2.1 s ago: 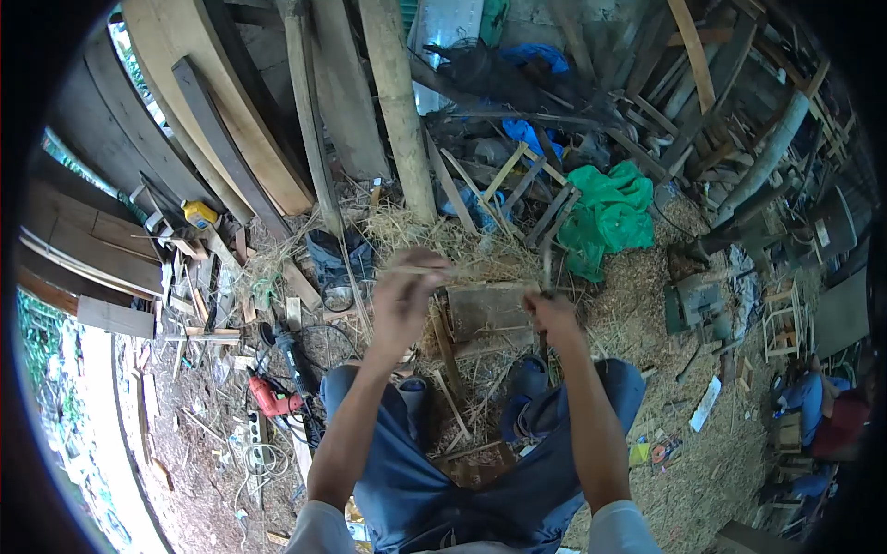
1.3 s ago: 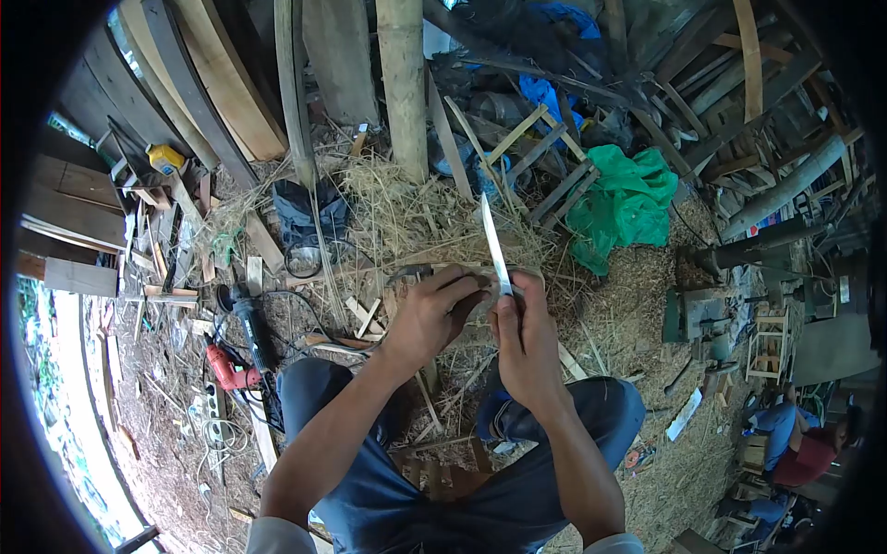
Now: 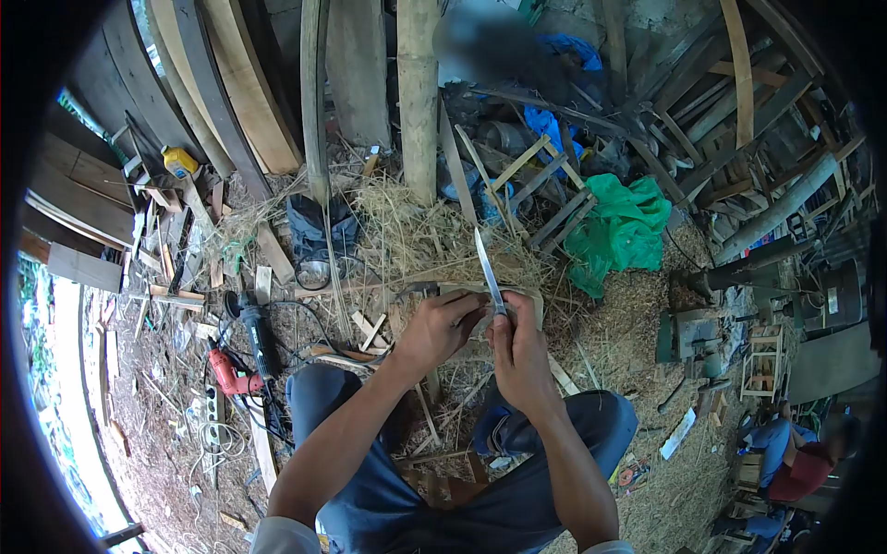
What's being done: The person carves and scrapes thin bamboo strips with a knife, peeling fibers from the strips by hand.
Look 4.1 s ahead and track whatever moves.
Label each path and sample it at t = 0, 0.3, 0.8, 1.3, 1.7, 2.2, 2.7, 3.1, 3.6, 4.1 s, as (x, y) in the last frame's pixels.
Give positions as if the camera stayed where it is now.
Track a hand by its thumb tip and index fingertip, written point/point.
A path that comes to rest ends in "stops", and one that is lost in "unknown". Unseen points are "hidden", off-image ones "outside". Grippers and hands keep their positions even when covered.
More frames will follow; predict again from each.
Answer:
thin bamboo strip: (471, 288) (473, 287) (483, 236) hidden hidden hidden (594, 210) (509, 305) (503, 331) (433, 315)
left hand: (481, 316)/(482, 304) (481, 314)/(482, 303) (492, 223)/(491, 190) (619, 232)/(631, 160) (641, 246)/(661, 175) (595, 250)/(617, 188) (626, 209)/(613, 167) (511, 307)/(515, 291) (509, 320)/(509, 312) (412, 257)/(413, 245)
right hand: (497, 320)/(504, 299) (493, 317)/(509, 303) (481, 328)/(500, 324) (485, 335)/(503, 320) (483, 332)/(501, 307) (493, 332)/(509, 304) (485, 339)/(501, 307) (488, 335)/(511, 306) (477, 349)/(488, 338) (475, 358)/(483, 347)

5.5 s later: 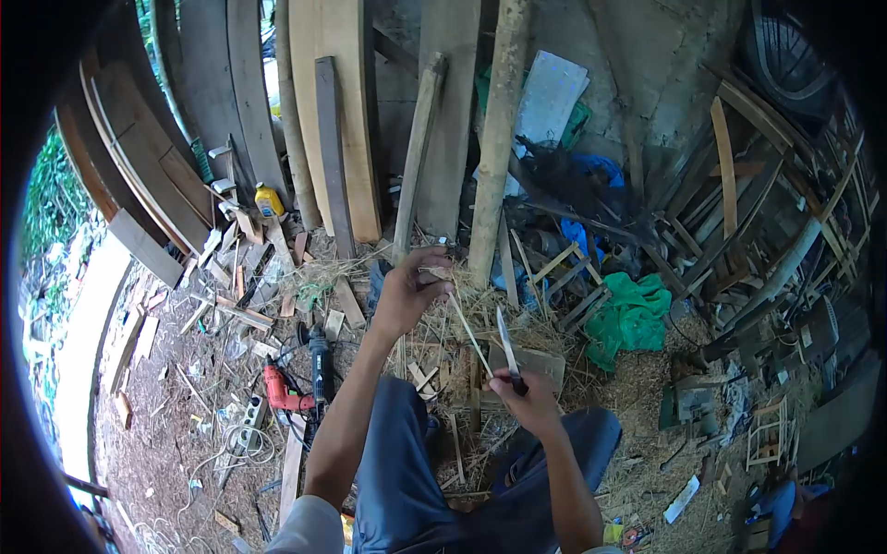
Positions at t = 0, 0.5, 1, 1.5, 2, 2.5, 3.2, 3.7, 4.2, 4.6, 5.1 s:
steel-bladed knife: (509, 353) (505, 382) (528, 386) (505, 440) (539, 394) (459, 469) (578, 377) (513, 417) (456, 476) (523, 401) (522, 394)
thin bamboo strip: (471, 337) (459, 347) (484, 414) (490, 424) (483, 436) (501, 424) (455, 423) (492, 444) (505, 428) (486, 448) (478, 436)
left hand: (449, 287)/(442, 251) (465, 399)/(460, 379) (474, 451)/(477, 438) (454, 471)/(462, 464) (446, 485)/(455, 473) (451, 481)/(456, 494) (421, 470)/(435, 469) (450, 492)/(464, 493) (453, 485)/(466, 489) (448, 486)/(460, 492) (446, 486)/(452, 490)
right hand: (495, 379)/(496, 376) (469, 416)/(476, 410) (499, 427)/(498, 412) (492, 454)/(501, 437) (554, 415)/(561, 404) (486, 475)/(496, 462) (585, 388)/(588, 382) (524, 434)/(533, 431) (474, 481)/(485, 471) (524, 431)/(535, 426) (542, 413)/(546, 411)

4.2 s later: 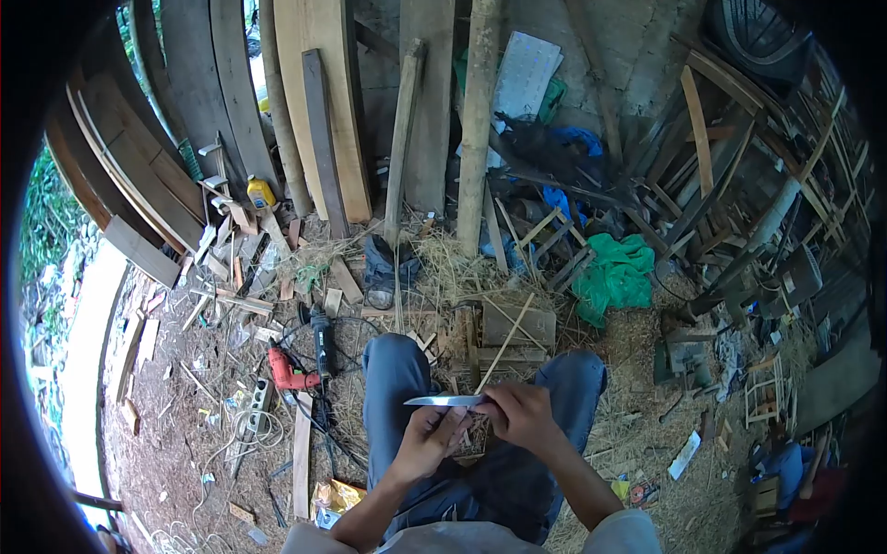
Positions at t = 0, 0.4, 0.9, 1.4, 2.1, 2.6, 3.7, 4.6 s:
steel-bladed knife: (462, 400) (515, 329) (514, 322) (486, 358) (578, 292) (457, 392) (518, 349) (513, 336)
thin bamboo strip: (502, 349) (486, 369) (478, 359) (481, 355) (480, 367) (483, 343) (407, 351) (468, 358)
left hand: (460, 408)/(472, 412) (455, 409)/(467, 415) (453, 409)/(459, 416) (456, 407)/(455, 410) (447, 414)/(447, 417) (457, 398)/(466, 407) (440, 369)/(448, 365) (436, 404)/(449, 408)
right hand: (479, 405)/(488, 393) (520, 357)/(529, 351) (534, 337)/(538, 336) (499, 376)/(505, 368) (587, 310)/(590, 318) (478, 398)/(485, 391) (488, 380)/(485, 377) (516, 360)/(522, 346)

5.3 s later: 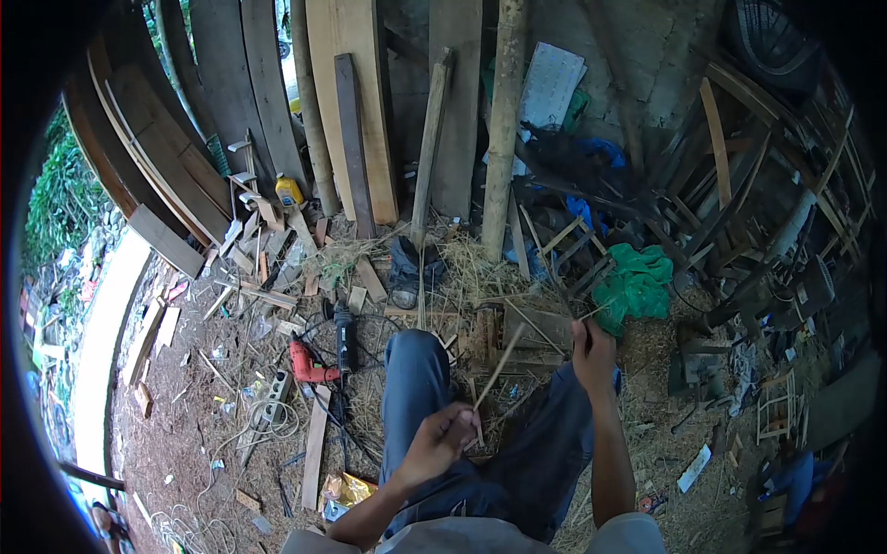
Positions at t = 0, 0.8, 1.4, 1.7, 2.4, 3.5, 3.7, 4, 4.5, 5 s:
steel-bladed knife: (571, 313) (568, 315) (566, 316) (474, 390) (477, 395) (478, 393) (475, 399) (562, 316) (512, 370) (553, 362)
thin bamboo strip: (498, 368) (488, 363) (496, 371) (501, 350) (506, 356) (505, 356) (505, 356) (502, 374) (451, 337) (478, 365)
left hand: (471, 410)/(480, 421) (465, 401)/(478, 413) (472, 408)/(481, 422) (474, 398)/(482, 409) (478, 401)/(485, 414) (475, 397)/(479, 416) (476, 404)/(474, 420) (470, 413)/(465, 430) (460, 358)/(472, 358) (411, 368)/(416, 364)
right hand: (568, 324)/(570, 327) (560, 350)/(564, 354) (575, 330)/(579, 335) (495, 396)/(500, 388) (498, 401)/(506, 393) (498, 400)/(506, 392) (495, 403)/(506, 397) (565, 336)/(566, 339) (492, 396)/(495, 388) (543, 364)/(546, 356)

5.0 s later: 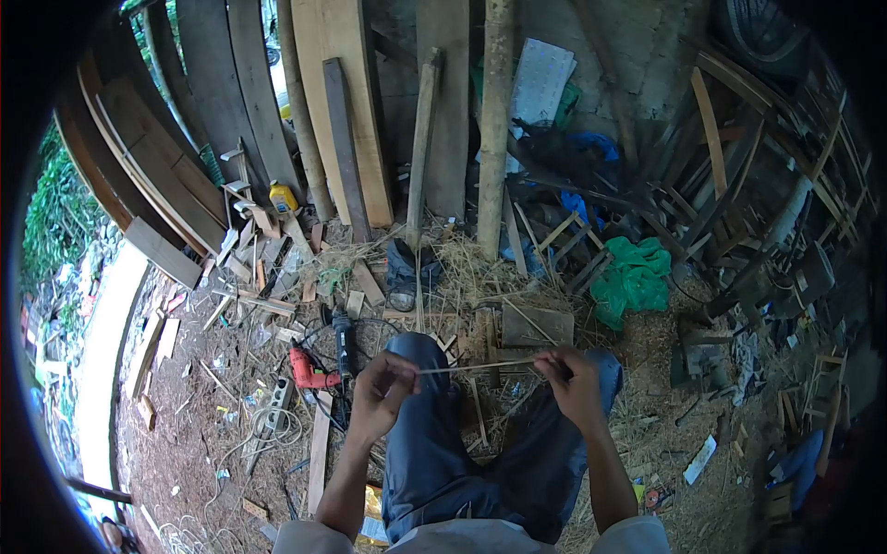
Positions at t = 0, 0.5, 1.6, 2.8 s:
steel-bladed knife: (552, 360) (546, 345) (519, 370) (485, 385)
thin bamboo strip: (475, 367) (496, 360) (516, 352) (509, 342)
left hand: (408, 372)/(413, 368) (468, 402)/(475, 399) (480, 406)/(492, 398) (477, 398)/(490, 394)
right hand: (542, 363)/(544, 355) (551, 348)/(555, 344) (526, 365)/(530, 363) (506, 378)/(512, 378)

